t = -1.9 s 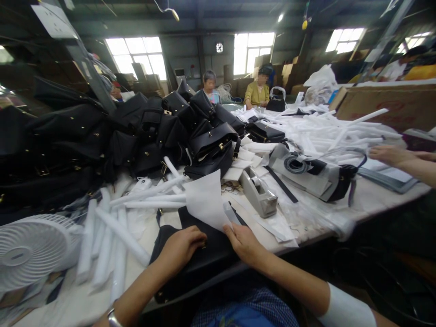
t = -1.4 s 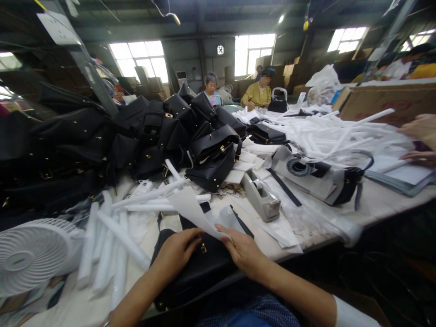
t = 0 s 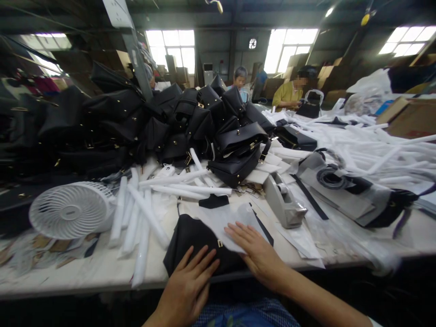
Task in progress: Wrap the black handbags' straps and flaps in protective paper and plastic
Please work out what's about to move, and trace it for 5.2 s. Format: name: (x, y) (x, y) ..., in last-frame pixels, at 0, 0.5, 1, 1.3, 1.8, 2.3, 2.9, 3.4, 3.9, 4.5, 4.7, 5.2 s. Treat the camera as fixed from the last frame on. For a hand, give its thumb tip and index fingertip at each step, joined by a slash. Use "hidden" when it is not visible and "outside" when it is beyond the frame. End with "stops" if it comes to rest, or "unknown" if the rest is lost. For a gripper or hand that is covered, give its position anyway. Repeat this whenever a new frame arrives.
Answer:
thin white paper sheet: (225, 223) (207, 244) (210, 238) stops
left hand: (199, 281)/(222, 260) (206, 286)/(215, 274) (221, 289)/(231, 274) (215, 261)/(222, 238) (217, 261)/(225, 239) (214, 258)/(222, 239) (212, 260)/(220, 240) (213, 257)/(221, 239) (212, 258)/(220, 241) (211, 258)/(216, 242) (213, 258)/(216, 240) (214, 257)/(220, 236)
right hand: (241, 251)/(225, 230) (232, 278)/(217, 249) (230, 279)/(219, 247) (232, 270)/(222, 239) (235, 252)/(223, 234) (239, 247)/(225, 230) (235, 251)/(222, 240) (234, 251)/(222, 240) (233, 251)/(218, 236) (236, 253)/(220, 238) (236, 253)/(219, 236) (232, 252)/(219, 237)

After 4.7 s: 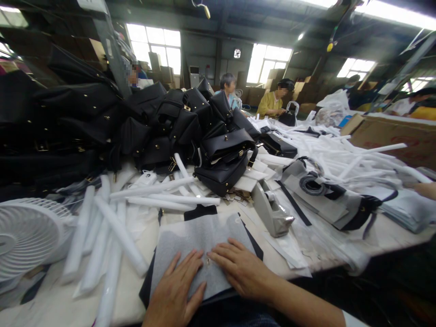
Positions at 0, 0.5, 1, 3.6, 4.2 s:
black handbag: (202, 259) (202, 259) (202, 259) (202, 259) (203, 247)
thin white paper sheet: (200, 257) (199, 255) (200, 254) (198, 246) (204, 249)
right hand: (227, 274)/(208, 256) (223, 274)/(208, 257) (227, 273)/(208, 256) (212, 232)/(211, 230) (204, 207)/(201, 207)

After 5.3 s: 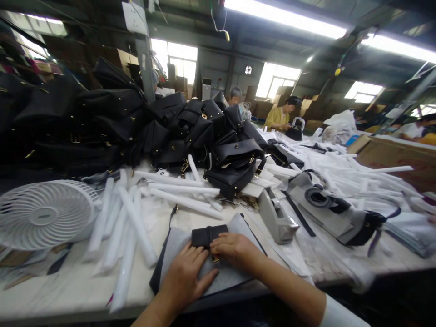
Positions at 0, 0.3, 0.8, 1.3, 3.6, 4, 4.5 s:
white rectangular foam pad: hidden hidden hidden hidden (252, 183) (218, 231) (203, 257)
left hand: (214, 270)/(214, 253) (211, 269)/(210, 261) (214, 275)/(220, 270) (213, 274)/(220, 270) (209, 265)/(225, 256) (213, 272)/(228, 257) (212, 278)/(224, 263)
right hand: (216, 255)/(210, 256) (218, 261)/(209, 261) (217, 262)/(211, 257) (215, 259)/(214, 262) (296, 185)/(291, 168) (243, 237)/(231, 219) (229, 253)/(214, 239)

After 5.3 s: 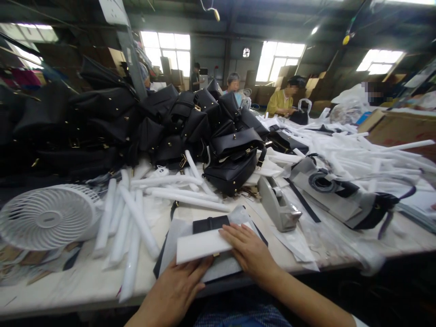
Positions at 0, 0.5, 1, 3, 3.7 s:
white rectangular foam pad: (210, 243) (214, 247) (218, 251) (220, 252) (216, 251)

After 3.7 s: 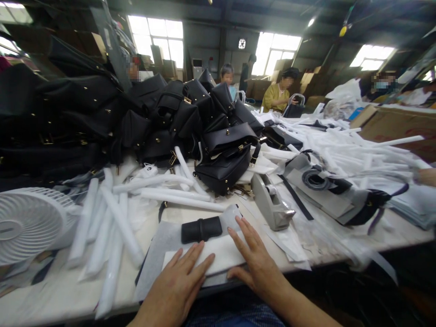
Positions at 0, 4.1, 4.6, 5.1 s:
black handbag: (202, 252) (207, 258) (207, 249) (207, 240)
thin white paper sheet: (196, 254) (187, 249) (181, 241) (175, 234)
white rectangular foam pad: (206, 257) (197, 250) (190, 238) (184, 227)
clear plastic strip: hidden (255, 295) (254, 267) (235, 273)
left hand: (196, 273)/(215, 255) (199, 279)/(206, 257) unknown
right hand: (227, 268)/(227, 231) (256, 279)/(262, 249) (250, 283)/(241, 252) (239, 279)/(236, 258)

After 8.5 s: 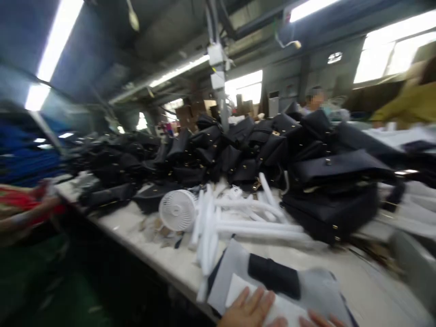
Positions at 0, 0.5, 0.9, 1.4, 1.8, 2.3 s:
clear plastic strip: hidden hidden hidden (309, 250) (302, 244) (309, 242)

